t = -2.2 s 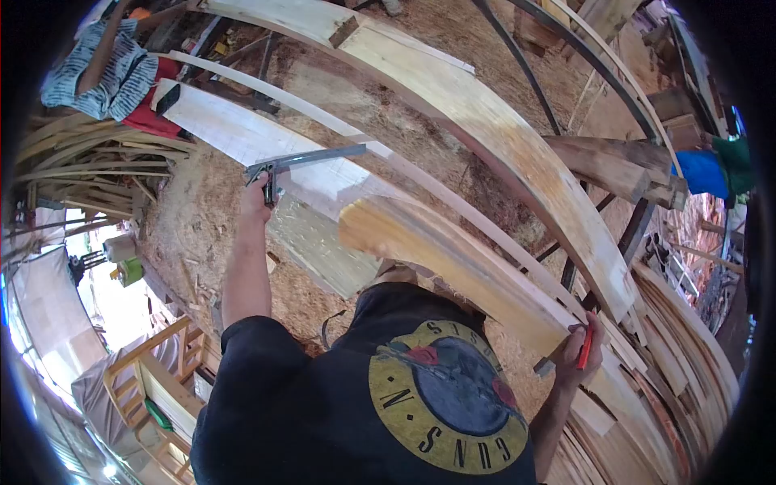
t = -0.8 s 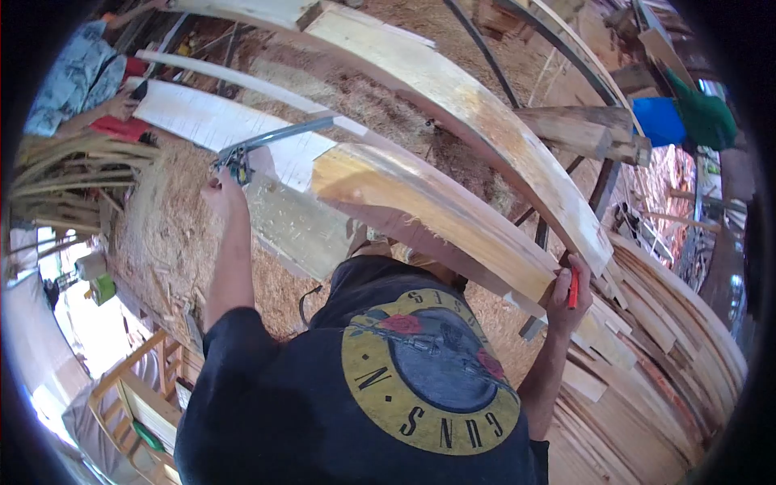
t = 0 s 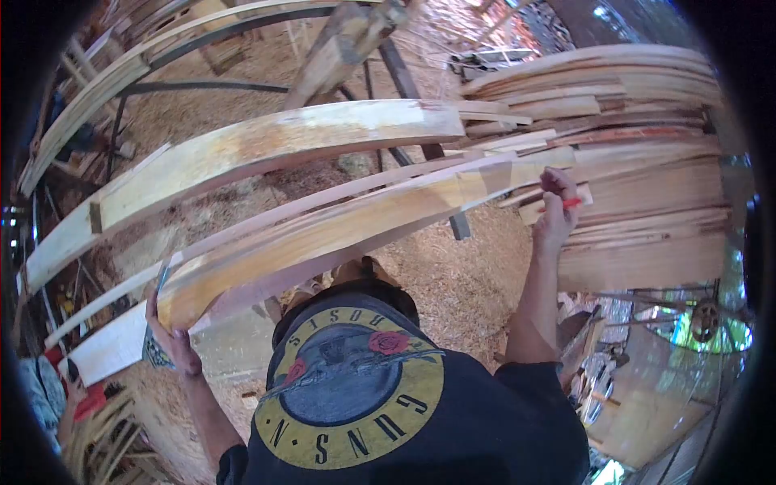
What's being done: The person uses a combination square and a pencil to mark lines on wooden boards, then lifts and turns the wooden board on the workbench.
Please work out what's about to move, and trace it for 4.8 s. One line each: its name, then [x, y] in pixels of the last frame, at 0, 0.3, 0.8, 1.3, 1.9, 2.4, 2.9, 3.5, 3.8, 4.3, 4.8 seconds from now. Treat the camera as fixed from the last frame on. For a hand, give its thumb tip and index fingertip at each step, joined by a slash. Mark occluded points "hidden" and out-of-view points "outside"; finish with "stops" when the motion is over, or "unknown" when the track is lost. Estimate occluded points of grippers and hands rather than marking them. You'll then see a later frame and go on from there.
red carpenter pencil: [570, 202] [535, 208] [532, 208] [531, 233] hidden hidden hidden hidden hidden hidden hidden
thick shaped wooden board: [346, 230] [359, 224] [365, 218] [385, 208] [404, 210] [419, 200] [423, 199] [366, 221] [361, 220] [356, 214] [367, 222]
left hand: [177, 328]/[151, 292] [197, 333]/[159, 299] [216, 315]/[188, 296] [181, 321]/[175, 305] [159, 340]/[164, 302] [155, 336]/[156, 298] [157, 329]/[156, 293] [161, 331]/[156, 307] [161, 324]/[162, 304] [149, 282]/[177, 290] [157, 294]/[175, 295]
right hand: [551, 190]/[551, 169] [524, 207]/[524, 194] [517, 211]/[514, 202] [538, 224]/[531, 222] [559, 198]/[554, 197] [563, 176]/[550, 170] [560, 165]/[551, 156] [555, 153]/[542, 148] [562, 160]/[547, 157] [566, 142]/[557, 147] [566, 146]/[559, 147]

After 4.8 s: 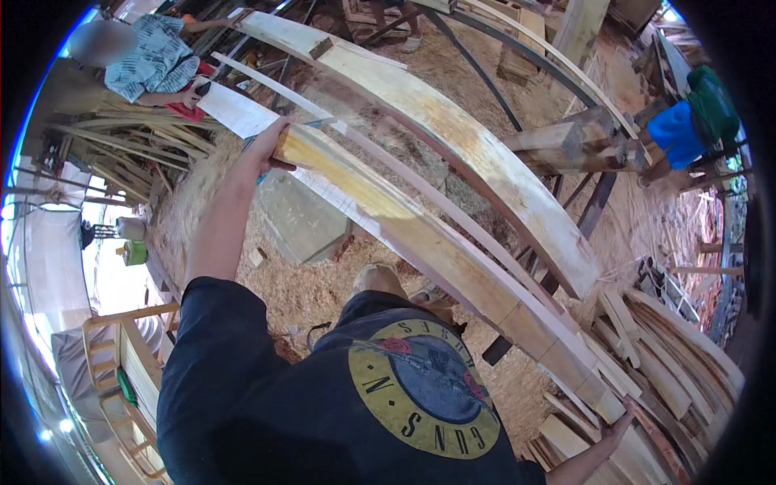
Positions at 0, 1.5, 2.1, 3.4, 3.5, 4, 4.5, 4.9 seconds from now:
metal combination square: [303, 125] [303, 125] [303, 125] [303, 125] [303, 125] [303, 125] [263, 134] [271, 137]
thick shaped wooden board: [449, 257] [431, 279] [442, 288] [458, 239] [455, 243] [439, 251] [433, 252] [432, 247]
left hand: [294, 115]/[302, 132] [300, 142]/[288, 168] [320, 150]/[318, 176] [305, 101]/[327, 103] [303, 110]/[323, 109] [299, 131]/[312, 125] [272, 137]/[272, 137] [261, 142]/[262, 152]
right hand: [629, 402]/[625, 398] [604, 387]/[597, 394] [608, 387]/[598, 392] [629, 401]/[630, 392] [628, 397]/[628, 389] [626, 390]/[627, 387] [631, 419]/[635, 421] [653, 425]/[660, 426]

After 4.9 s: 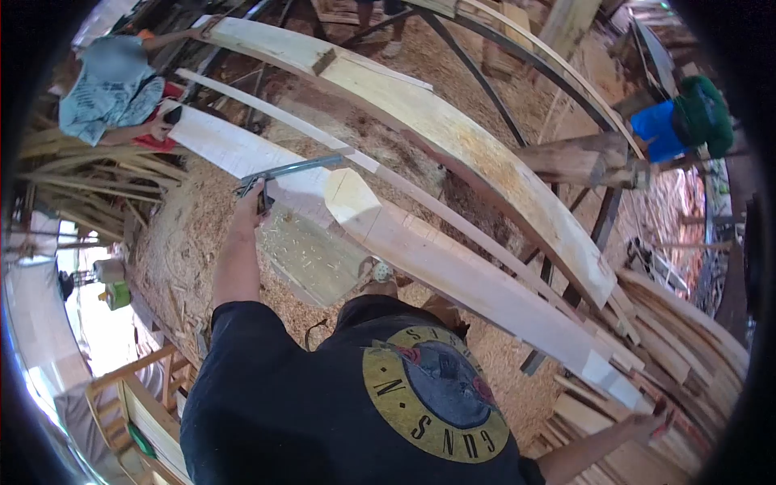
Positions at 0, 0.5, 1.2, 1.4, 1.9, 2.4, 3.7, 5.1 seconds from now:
metal combination square: [274, 175] [258, 151] [395, 137] [399, 144] [396, 155] [396, 163] [389, 165] [382, 169]
red carpenter pencil: [662, 427] [613, 343] [569, 299] [565, 294] stops
thick shaped wooden board: [467, 279] [462, 280] [449, 291] [447, 295] [445, 303] [447, 303] [449, 294] [450, 283]
left hand: [261, 181]/[263, 191] [240, 163]/[242, 166] [346, 179]/[363, 172] [347, 185]/[371, 173] [354, 189]/[382, 178] [362, 193]/[382, 182] [361, 191]/[382, 182] [355, 196]/[382, 183]
right hand: [669, 410]/[673, 409] [609, 329]/[619, 314] [561, 290]/[566, 275] [558, 288]/[561, 274] [556, 283]/[561, 271] stops

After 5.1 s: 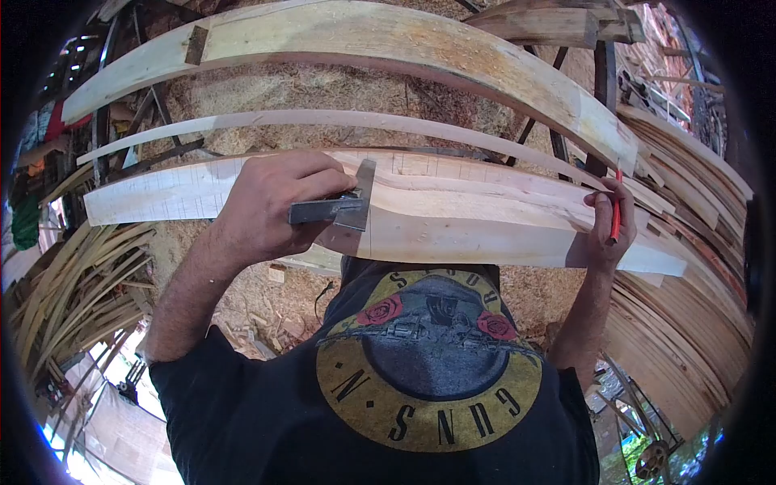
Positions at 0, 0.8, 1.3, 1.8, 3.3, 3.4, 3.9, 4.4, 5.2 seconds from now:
metal combination square: [347, 206] [329, 166] [398, 197] [416, 229] [389, 222] stops
red carpenter pencil: [616, 211] [573, 217] [466, 206] [454, 208] [426, 210] stops
thick shaped wooden board: [479, 224] [515, 230] stops
left hand: [325, 211]/[350, 179] [346, 172]/[348, 106] [445, 235]/[390, 166] [361, 255]/[346, 195] [379, 220]/[350, 166] [378, 221]/[350, 169] [376, 219]/[348, 173] [378, 220]/[349, 174] [390, 230]/[345, 163]
right hand: [605, 195]/[606, 180] [546, 204]/[551, 178] [432, 244]/[435, 178] [427, 249]/[424, 213] [406, 247]/[400, 208] [406, 247]/[400, 209] [406, 244]/[400, 205] [406, 244]/[400, 205] [408, 255]/[401, 207]

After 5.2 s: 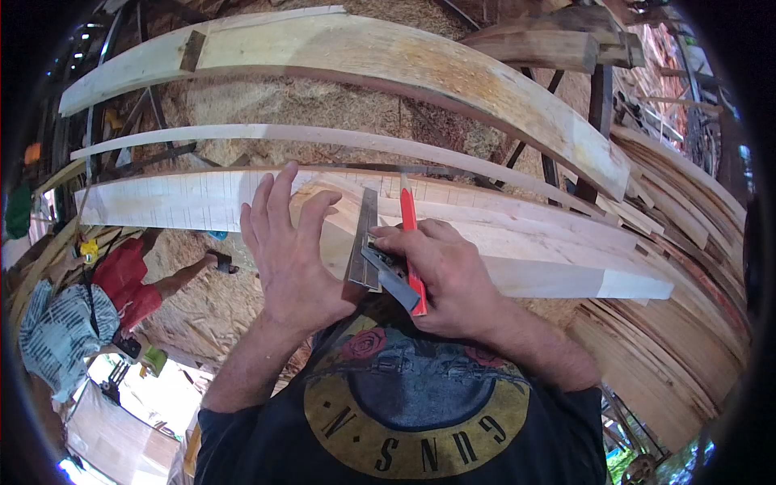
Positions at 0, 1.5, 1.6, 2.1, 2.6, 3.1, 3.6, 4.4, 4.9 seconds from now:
red carpenter pencil: [411, 246] [385, 153] [383, 155] [381, 145] [380, 154] [388, 139] [376, 158] [444, 254] [421, 273]
left hand: [374, 262]/[331, 194] [378, 264]/[326, 187] [379, 265]/[327, 188] [379, 264]/[327, 189] [377, 265]/[327, 189] [378, 260]/[319, 177] [387, 267]/[317, 175] [375, 246]/[290, 159] [343, 251]/[242, 180]
right hand: [390, 288]/[385, 242] [371, 159]/[382, 166] [370, 160]/[381, 166] [366, 154]/[380, 158] [364, 159]/[381, 168] [372, 147]/[384, 154] [363, 165]/[379, 167] [430, 290]/[424, 239] [416, 287]/[399, 238]

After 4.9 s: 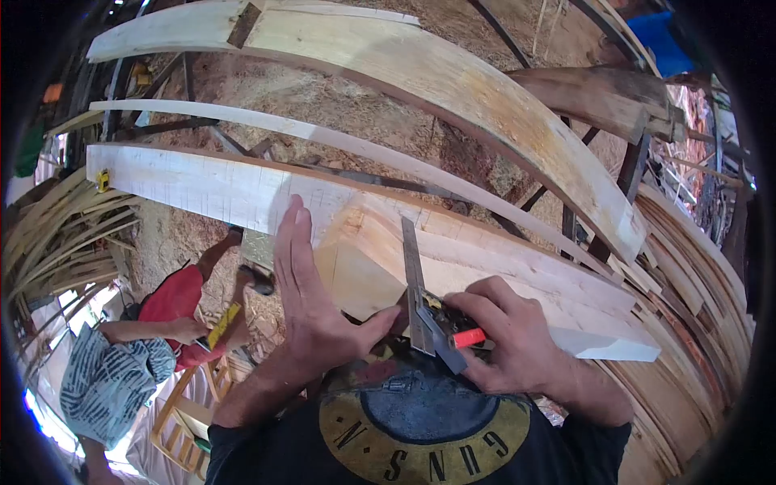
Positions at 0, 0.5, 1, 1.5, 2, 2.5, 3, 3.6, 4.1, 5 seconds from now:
metal combination square: [424, 309] [404, 297] [360, 267] stops
red carpenter pencil: [468, 337] [456, 346] [419, 316] [416, 318] [416, 321] [416, 317] [416, 318] [495, 175] [387, 144] [366, 153]
left hand: [393, 301]/[305, 213] [389, 298]/[295, 212] [368, 288]/[299, 212] [383, 283]/[305, 203] [384, 286]/[312, 207] [381, 285]/[316, 210] [372, 275]/[346, 220] [377, 298]/[363, 237] [374, 302]/[361, 236] [380, 293]/[365, 240]
right hand: [459, 347]/[455, 302] [434, 328]/[429, 300] [400, 302]/[387, 270] [396, 307]/[387, 272] [400, 302]/[387, 269] [397, 299]/[385, 271] [400, 302]/[390, 270] [468, 151]/[446, 156] [369, 159]/[374, 168] [357, 169]/[363, 172]

